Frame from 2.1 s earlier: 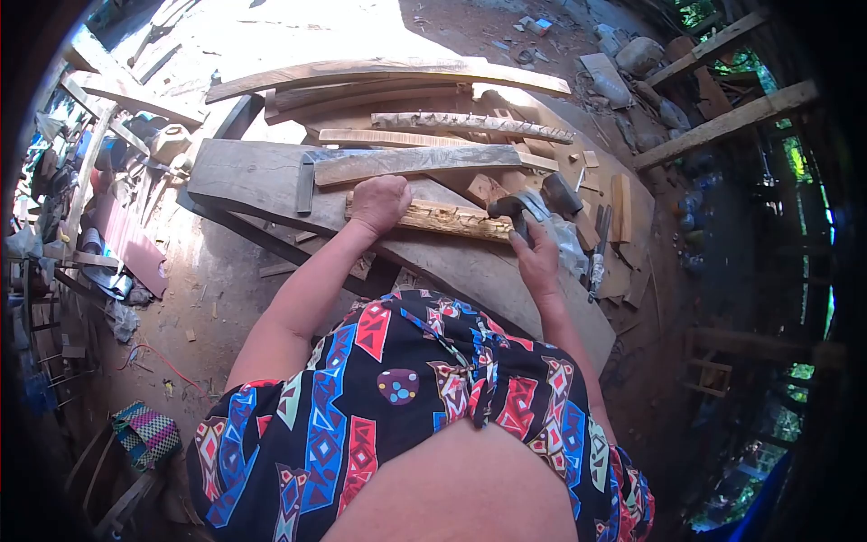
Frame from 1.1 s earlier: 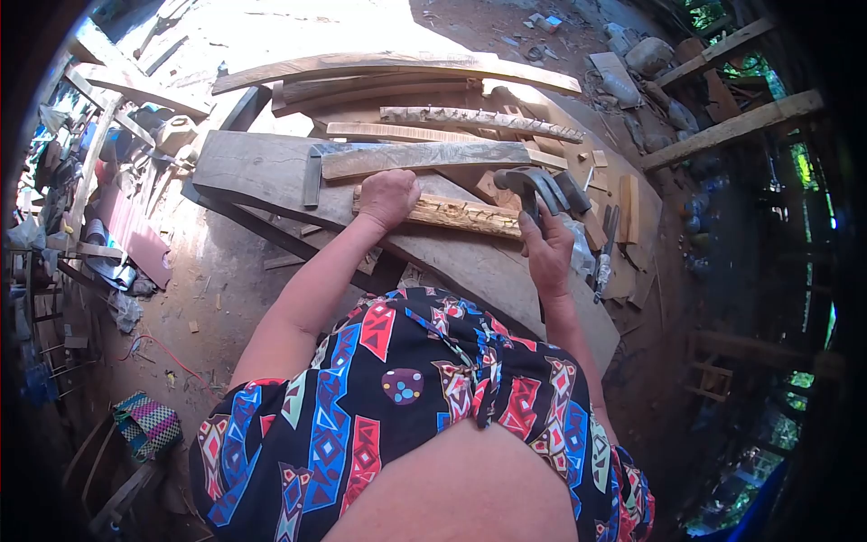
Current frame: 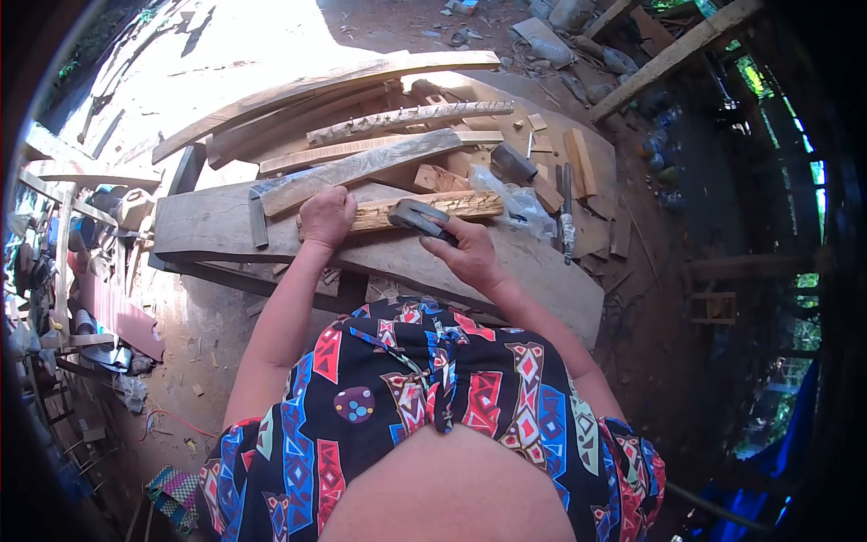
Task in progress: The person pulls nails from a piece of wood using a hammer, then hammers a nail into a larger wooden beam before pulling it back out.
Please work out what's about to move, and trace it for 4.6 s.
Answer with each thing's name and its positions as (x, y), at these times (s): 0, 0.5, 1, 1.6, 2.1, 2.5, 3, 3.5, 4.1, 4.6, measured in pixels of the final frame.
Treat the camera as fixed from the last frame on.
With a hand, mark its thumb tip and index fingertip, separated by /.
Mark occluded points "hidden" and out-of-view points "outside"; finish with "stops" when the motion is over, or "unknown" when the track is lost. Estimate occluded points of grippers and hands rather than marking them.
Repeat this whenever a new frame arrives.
claw hammer: (444, 233) (495, 287) (508, 294) (506, 291) (501, 289) (499, 289) (512, 260) (554, 226) (528, 261) (494, 266)
yellowish wood piece studded with nails: (400, 213) (453, 213) (491, 221) (491, 221) (491, 221) (491, 221) (451, 209) (425, 238) (425, 237) (399, 240)
left hand: (352, 195)/(343, 203) (408, 192)/(418, 194) (527, 221)/(530, 223) (533, 181)/(531, 187) (534, 179)/(528, 183) (517, 174)/(525, 169) (380, 210)/(370, 200) (376, 224)/(353, 213) stops
right hand: (428, 244)/(433, 232) (489, 294)/(500, 284) (517, 306)/(527, 286) (516, 310)/(528, 288) (514, 307)/(524, 286) (512, 306)/(520, 292) (522, 280)/(526, 279) (562, 248)/(558, 254) (540, 282)/(538, 287) (507, 288)/(509, 290)

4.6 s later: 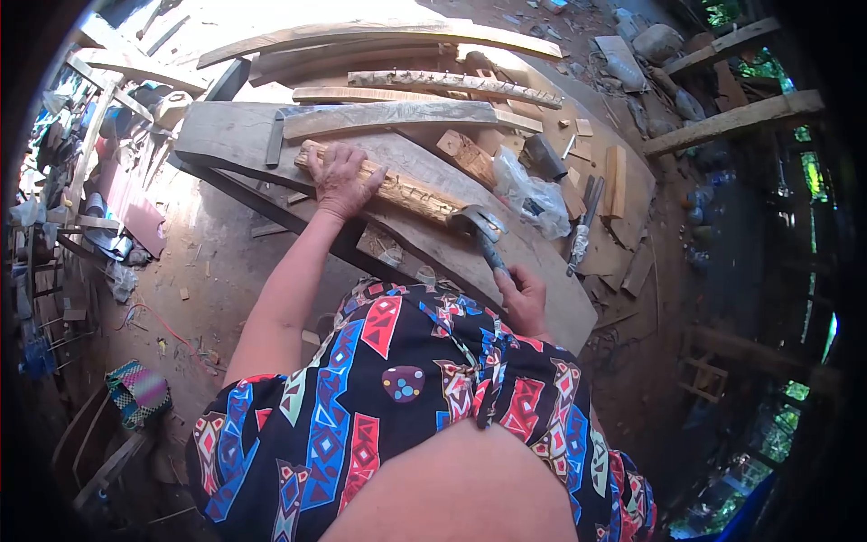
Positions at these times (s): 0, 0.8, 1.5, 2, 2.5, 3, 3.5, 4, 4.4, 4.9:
claw hammer: (489, 249) (449, 238) (421, 223) (411, 208) (414, 202) (424, 199) (433, 208) (423, 190) (421, 172) (411, 183)
yellowish wood piece studded with nails: (387, 186) (381, 188) (371, 184) (353, 179) (350, 180) (361, 190) (368, 182) (364, 182) (372, 179) (377, 172)
left hand: (382, 172)/(363, 159) (381, 171)/(361, 156) (377, 171)/(359, 152) (350, 159)/(348, 140) (347, 161)/(344, 141) (349, 160)/(348, 142) (356, 154)/(355, 137) (346, 148)/(340, 134) stops
right hand: (495, 275)/(497, 279) (462, 257)/(465, 254) (439, 242)/(439, 250) (428, 226)/(430, 233) (429, 219)/(430, 232) (439, 220)/(435, 232) (446, 229)/(448, 243) (435, 206)/(439, 221) (433, 190)/(434, 207) (424, 190)/(428, 208)

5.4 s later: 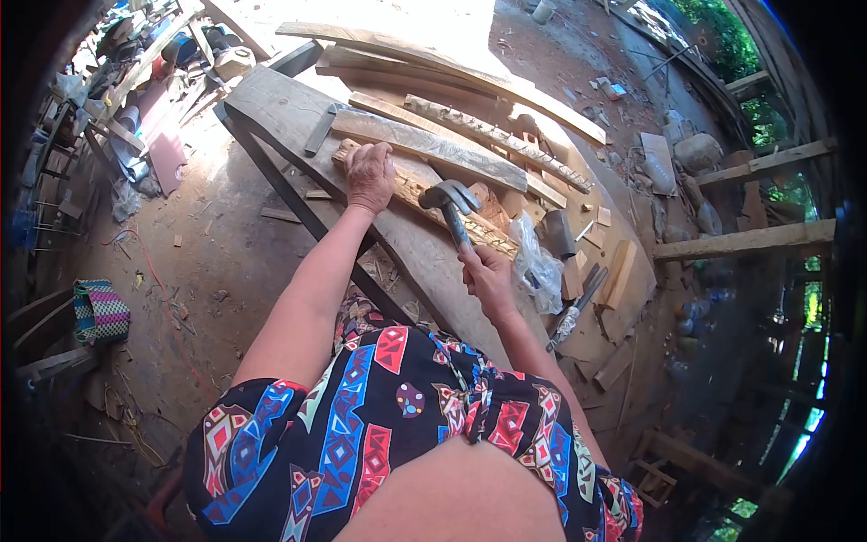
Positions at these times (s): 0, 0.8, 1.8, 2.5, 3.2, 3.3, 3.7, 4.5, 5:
claw hammer: (458, 230) (448, 254) (487, 203) (459, 196) (456, 190) (451, 191) (452, 189) (476, 220) (476, 206)
right hand: (465, 245)/(463, 266) (459, 269)/(463, 282) (488, 215)/(480, 231) (465, 209)/(462, 227) (457, 204)/(452, 222) (458, 204)/(454, 221) (460, 204)/(454, 221) (484, 231)/(476, 248) (483, 218)/(473, 236)

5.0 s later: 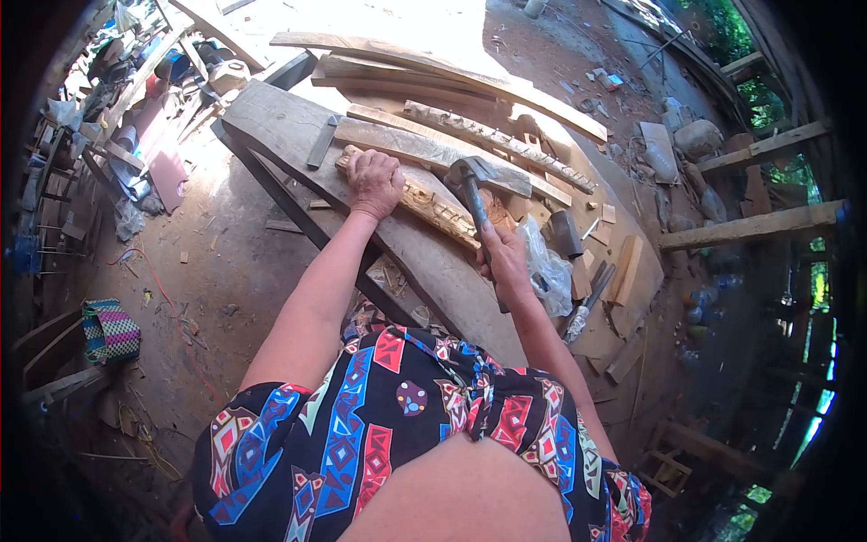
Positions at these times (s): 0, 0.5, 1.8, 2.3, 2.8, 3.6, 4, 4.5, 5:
claw hammer: (478, 213) (516, 231) (507, 276) (519, 274) (536, 274) (527, 270) (530, 254) (514, 240) (496, 249)
right hand: (486, 224)/(477, 243) (518, 243)/(503, 257) (515, 286)/(501, 299) (524, 285)/(512, 300) (539, 287)/(523, 299) (529, 285)/(517, 300) (532, 269)/(518, 285) (517, 257)/(503, 272) (503, 259)/(496, 275)

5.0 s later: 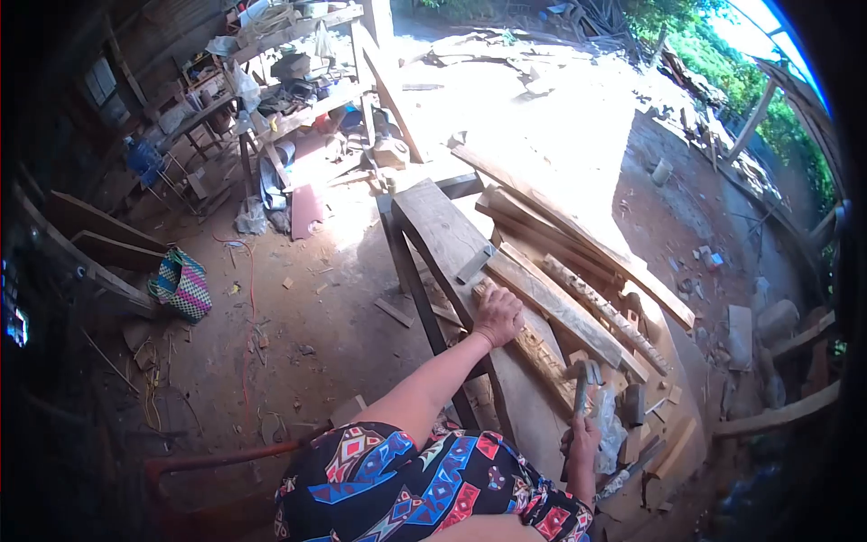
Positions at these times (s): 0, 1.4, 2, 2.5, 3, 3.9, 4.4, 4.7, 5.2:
claw hammer: (580, 402) (578, 386) (570, 383) (567, 375) (568, 363) (561, 348) (552, 354) (560, 344) (555, 363)
right hand: (582, 412)/(572, 423) (581, 392)/(570, 409) (576, 388)/(565, 405) (573, 382)/(562, 398) (572, 371)/(562, 389) (562, 360)/(551, 376) (555, 360)/(546, 376) (562, 357)/(551, 371) (557, 379)/(546, 394)

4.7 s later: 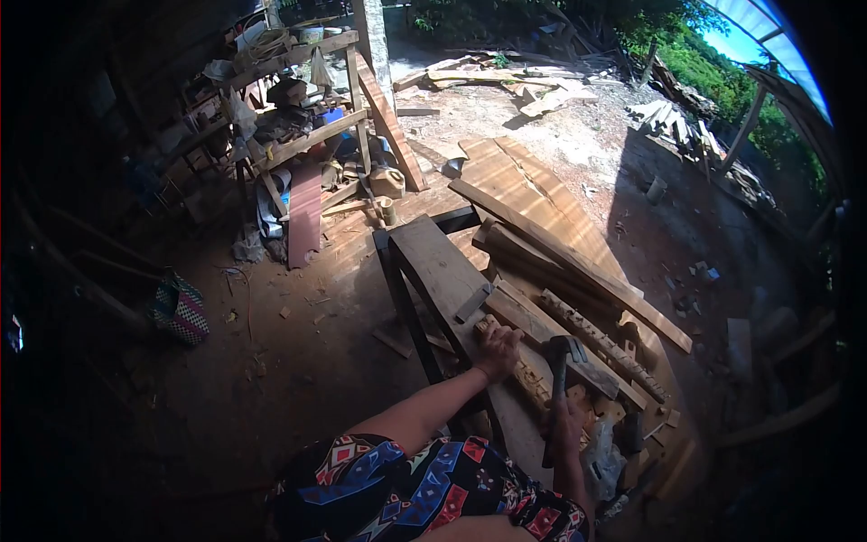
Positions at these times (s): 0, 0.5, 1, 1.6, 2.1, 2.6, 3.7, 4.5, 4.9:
claw hammer: (558, 383) (554, 403) (539, 430) (561, 434) (559, 432) (554, 417) (586, 459) (629, 499) (654, 521)
yellowish wood piece studded with nails: (531, 382) (530, 381) (536, 383) (536, 383) (538, 385) (538, 382) (547, 393) (572, 417) (572, 417)
left hand: (517, 347)/(520, 336) (516, 345)/(520, 335) (515, 345)/(520, 336) (517, 346)/(521, 337) (519, 349)/(521, 344) (519, 350)/(521, 344) (521, 349)/(523, 345) (566, 351)/(574, 339) unknown
right hand: (560, 396)/(549, 410) (555, 418)/(544, 431) (539, 443)/(531, 454) (555, 448)/(544, 458) (554, 444)/(544, 456) (545, 433)/(538, 445) (555, 465)/(548, 476) (572, 482)/(580, 478) (449, 486)/(461, 444)

